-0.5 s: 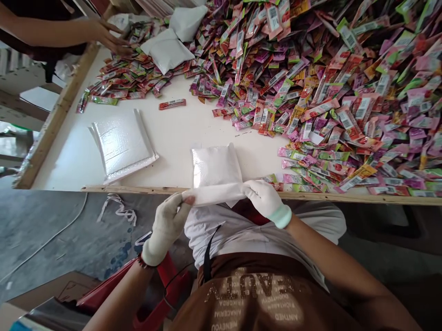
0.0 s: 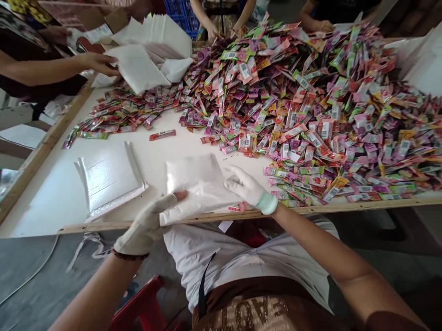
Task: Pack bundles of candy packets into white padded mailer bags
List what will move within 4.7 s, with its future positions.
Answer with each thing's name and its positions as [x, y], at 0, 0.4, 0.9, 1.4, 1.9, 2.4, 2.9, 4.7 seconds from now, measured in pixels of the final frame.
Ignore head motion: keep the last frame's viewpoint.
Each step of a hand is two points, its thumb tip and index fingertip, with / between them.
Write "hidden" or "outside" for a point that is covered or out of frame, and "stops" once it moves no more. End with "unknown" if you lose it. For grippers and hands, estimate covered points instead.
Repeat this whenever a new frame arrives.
white padded mailer bag: [181, 158] [132, 85] [132, 85] [132, 85] [132, 85] [132, 85] [132, 85] hidden
bundle of candy packets: hidden hidden hidden [212, 193] [212, 193] [212, 193] [208, 192] [215, 166]
right hand: [224, 182]/[223, 166] [239, 145]/[243, 136] [247, 196]/[241, 193] [264, 173]/[267, 171] [268, 171]/[270, 170] [260, 151]/[259, 145] [252, 154]/[248, 149] [260, 161]/[262, 156]

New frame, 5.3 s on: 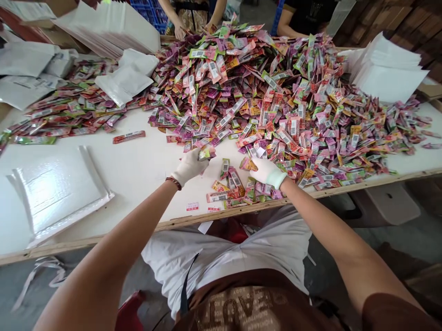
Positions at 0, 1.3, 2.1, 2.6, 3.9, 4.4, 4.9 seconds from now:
white padded mailer bag: [59, 190] [59, 190] [59, 190] [59, 190] [59, 190] [59, 190] [45, 189]
bundle of candy packets: [204, 154] [213, 196] [199, 172] [166, 194] [213, 184] [164, 202] [125, 178]
left hand: [209, 162]/[207, 160] [202, 199]/[208, 190] [192, 178]/[193, 175] [166, 200]/[165, 194] [216, 181]/[220, 173] [176, 180]/[197, 169] [68, 210]/[72, 205]
right hand: [249, 173]/[248, 166] [247, 181]/[245, 176] [245, 204]/[245, 202] [244, 190]/[243, 187] [232, 177]/[229, 162] [193, 193]/[192, 189] [167, 198]/[162, 174]

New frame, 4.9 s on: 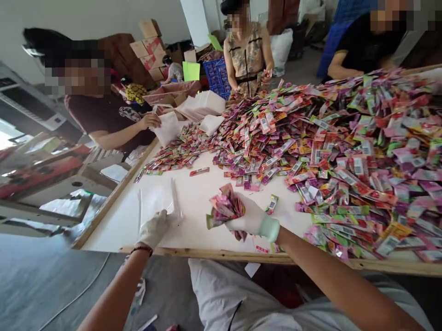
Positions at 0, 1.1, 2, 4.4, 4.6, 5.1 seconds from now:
white padded mailer bag: [157, 202] [224, 220] [228, 213] [230, 203] [243, 179] [272, 240]
bundle of candy packets: [227, 209] [263, 212] [259, 223] [253, 181] [245, 171] hidden
left hand: [164, 220]/[166, 216] [253, 213]/[253, 212] [252, 214]/[255, 215] unknown
right hand: [229, 225]/[225, 203] [267, 224]/[266, 205] [258, 229]/[261, 214] [263, 175]/[275, 184] [263, 161]/[274, 168] [292, 275]/[309, 295]

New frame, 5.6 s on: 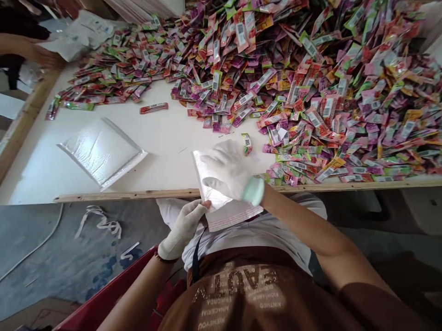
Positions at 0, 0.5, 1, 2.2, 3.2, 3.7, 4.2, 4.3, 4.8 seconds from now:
white padded mailer bag: [224, 188] [221, 183] [217, 187] hidden [96, 5] hidden hidden hidden hidden
left hand: [207, 202]/[205, 217] [201, 216]/[203, 224] [184, 211]/[184, 210] unknown
right hand: [208, 182]/[204, 161] [203, 233]/[204, 232] [282, 202]/[276, 200] [268, 150]/[266, 133] [291, 126]/[291, 129] [308, 139]/[303, 136] [286, 166]/[281, 164] [293, 153]/[286, 149] [304, 139]/[307, 136]

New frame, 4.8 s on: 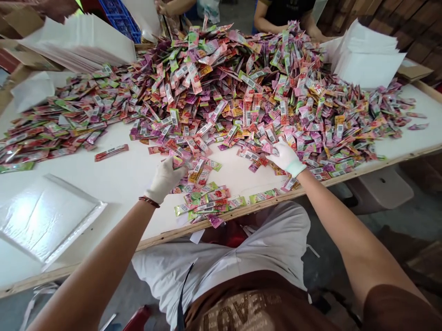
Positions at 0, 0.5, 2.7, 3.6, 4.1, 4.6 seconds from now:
left hand: [187, 168]/[178, 169] [170, 180]/[176, 175] [186, 178]/[183, 174] [177, 182]/[171, 179] [183, 200]/[175, 199] [199, 207]/[197, 203]
right hand: [268, 155]/[270, 151] [249, 155]/[251, 150] unknown

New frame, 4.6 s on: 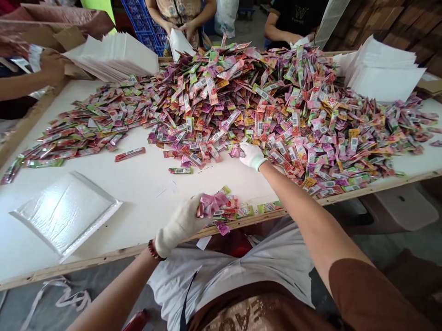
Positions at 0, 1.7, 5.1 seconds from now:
white padded mailer bag: [67, 213] [67, 213] [162, 202]
bundle of candy packets: [216, 207] [217, 208] [226, 177]
left hand: [209, 213]/[207, 208] [218, 169]/[216, 159] [195, 205]/[198, 203]

